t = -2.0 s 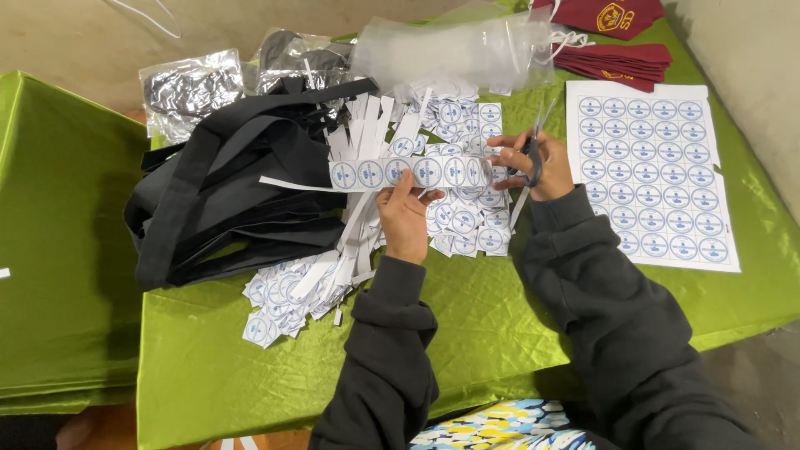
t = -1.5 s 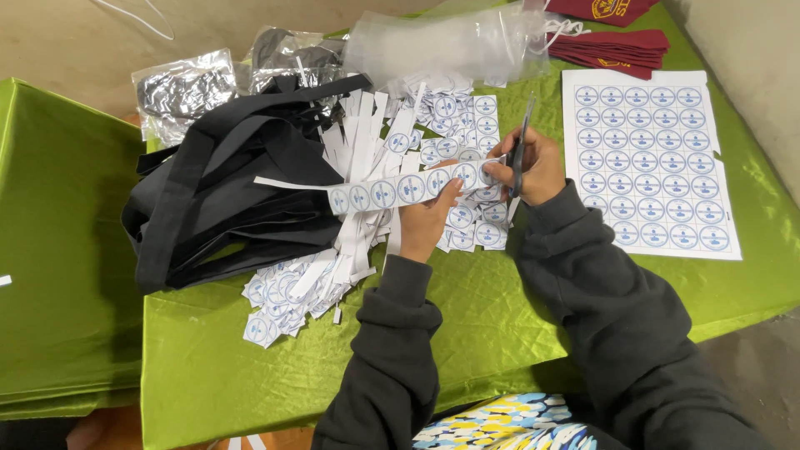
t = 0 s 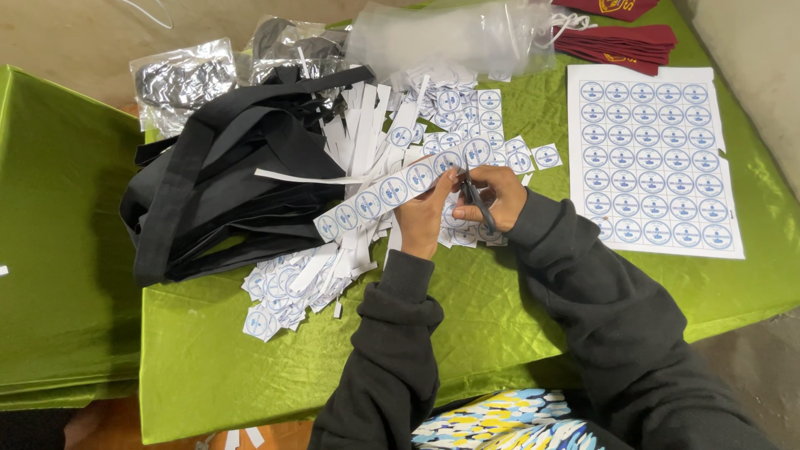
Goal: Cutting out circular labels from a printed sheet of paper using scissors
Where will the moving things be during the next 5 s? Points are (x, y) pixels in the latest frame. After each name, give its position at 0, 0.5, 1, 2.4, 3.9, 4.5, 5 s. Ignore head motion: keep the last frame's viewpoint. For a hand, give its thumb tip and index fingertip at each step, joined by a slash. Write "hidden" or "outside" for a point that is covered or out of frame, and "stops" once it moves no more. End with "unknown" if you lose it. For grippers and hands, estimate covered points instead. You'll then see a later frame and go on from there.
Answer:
left hand: (458, 171)/(442, 158) (456, 178)/(443, 168) (455, 177)/(446, 168) (452, 176)/(440, 163) (447, 172)/(444, 172) (447, 174)/(443, 173) (444, 180)/(440, 180)
right hand: (452, 212)/(455, 185) (447, 214)/(459, 196) (449, 213)/(463, 196) stops

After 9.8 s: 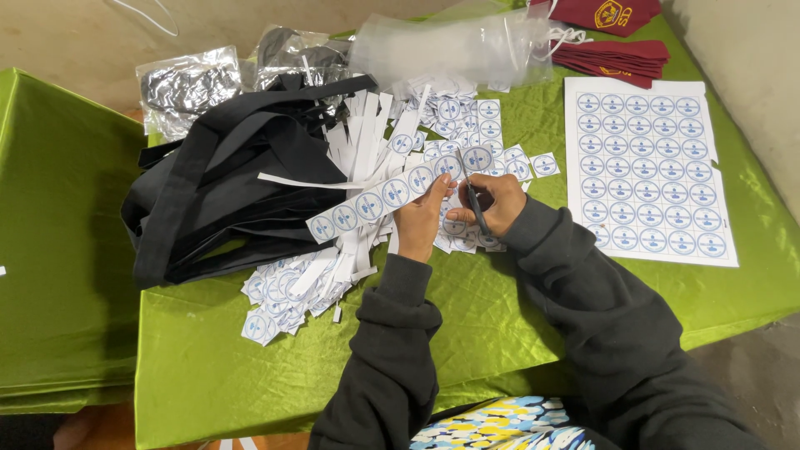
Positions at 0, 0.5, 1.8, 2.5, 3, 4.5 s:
black-handled scissors: (470, 194) (497, 172) (471, 200) stops
right hand: (450, 211)/(463, 199) (464, 186)/(475, 176) (450, 218)/(455, 192) (450, 218)/(454, 194) (450, 219)/(454, 194) (448, 222)/(462, 208)

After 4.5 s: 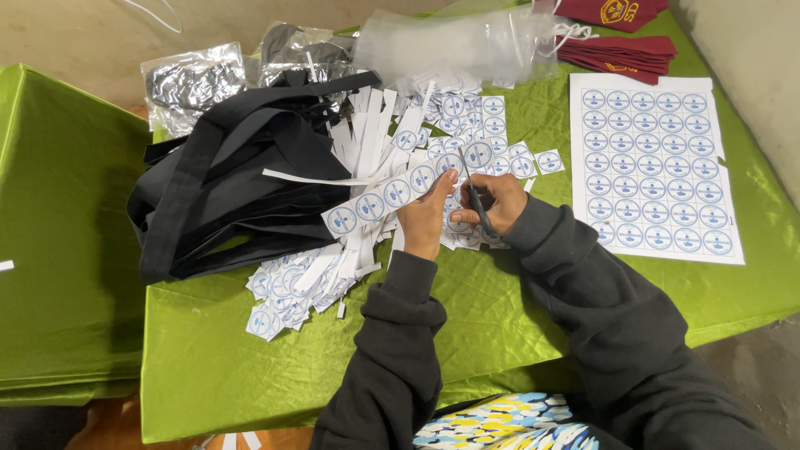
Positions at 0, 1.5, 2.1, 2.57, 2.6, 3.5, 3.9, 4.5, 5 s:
black-handled scissors: (472, 193) (474, 195) (520, 157) (472, 196) stops
paper strip of blue circular labels: (408, 186) (408, 183) (421, 174) (417, 175) (418, 175) (426, 176) stops
right hand: (451, 218)/(465, 204) (452, 214)/(466, 203) (488, 166)/(499, 158) (449, 214)/(455, 195) (449, 214)/(456, 195) (453, 212)/(460, 194) (454, 212)/(465, 199) stops

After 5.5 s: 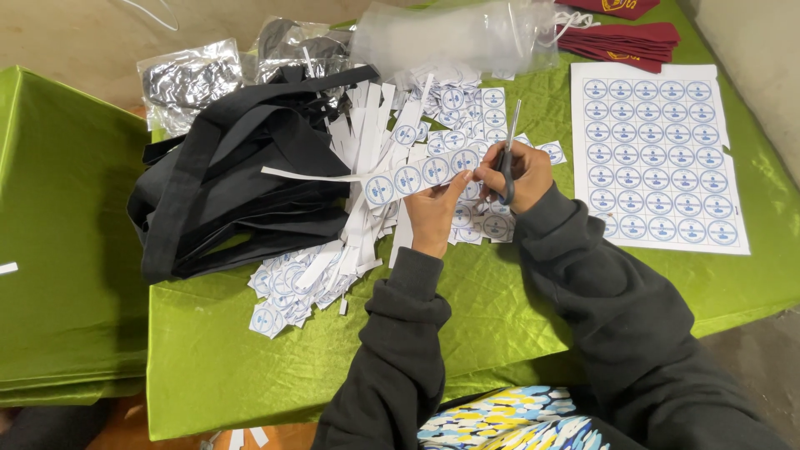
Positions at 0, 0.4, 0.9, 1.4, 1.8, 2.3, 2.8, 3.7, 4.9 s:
black-handled scissors: (508, 156) (505, 159) (472, 190) (474, 189) (474, 190) (472, 187) (472, 186) (505, 158) (472, 191)
paper strip of blue circular labels: (421, 175) (419, 165) (433, 168) (435, 167) (435, 167) (433, 166) (435, 166) (429, 175) (434, 161)
left hand: (477, 173)/(459, 162) (437, 159)/(444, 165) (460, 165)/(453, 164) (463, 169)/(443, 155) (463, 168)/(445, 154) (463, 166)/(443, 152) (465, 169)/(447, 155) (471, 176)/(453, 162) (448, 163)/(438, 163)
right hand: (475, 172)/(486, 162) (474, 174)/(481, 158) (451, 213)/(458, 195) (451, 210)/(459, 193) (451, 207)/(459, 193) (453, 212)/(464, 197) (453, 211)/(464, 195) (475, 175)/(483, 165) (449, 211)/(453, 187)

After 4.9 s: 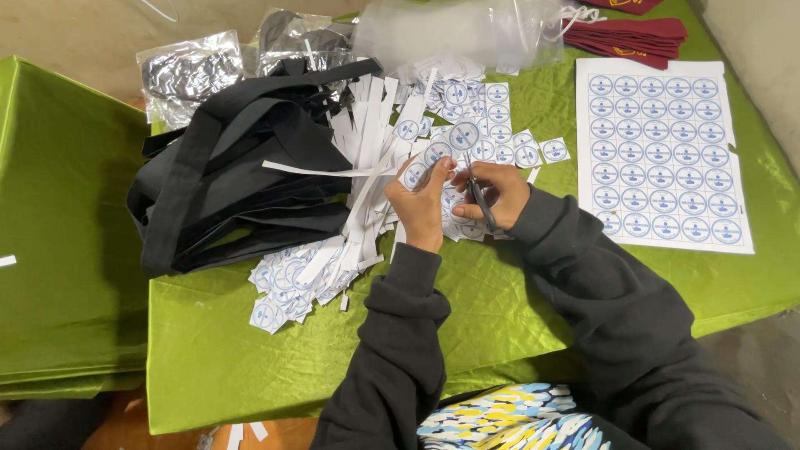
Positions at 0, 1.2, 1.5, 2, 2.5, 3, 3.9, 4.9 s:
black-handled scissors: (475, 186) (476, 187) (476, 184) (477, 184) (477, 184) (478, 184) (527, 148) (479, 188)
paper strip of blue circular labels: (438, 155) (452, 161) (451, 161) (452, 161) (453, 162) (454, 161) (464, 153) (468, 153)
left hand: (452, 157)/(442, 157) (464, 168)/(452, 153) (462, 168)/(452, 154) (464, 170)/(453, 153) (464, 170)/(453, 154) (463, 169)/(452, 153) (459, 164)/(463, 170) (453, 168)/(458, 178)
right hand: (453, 206)/(456, 182) (455, 207)/(464, 190) (454, 210)/(467, 196) (454, 206)/(465, 191) (457, 208)/(466, 190) (456, 207)/(471, 193) (495, 154)/(506, 144) (455, 206)/(460, 189)

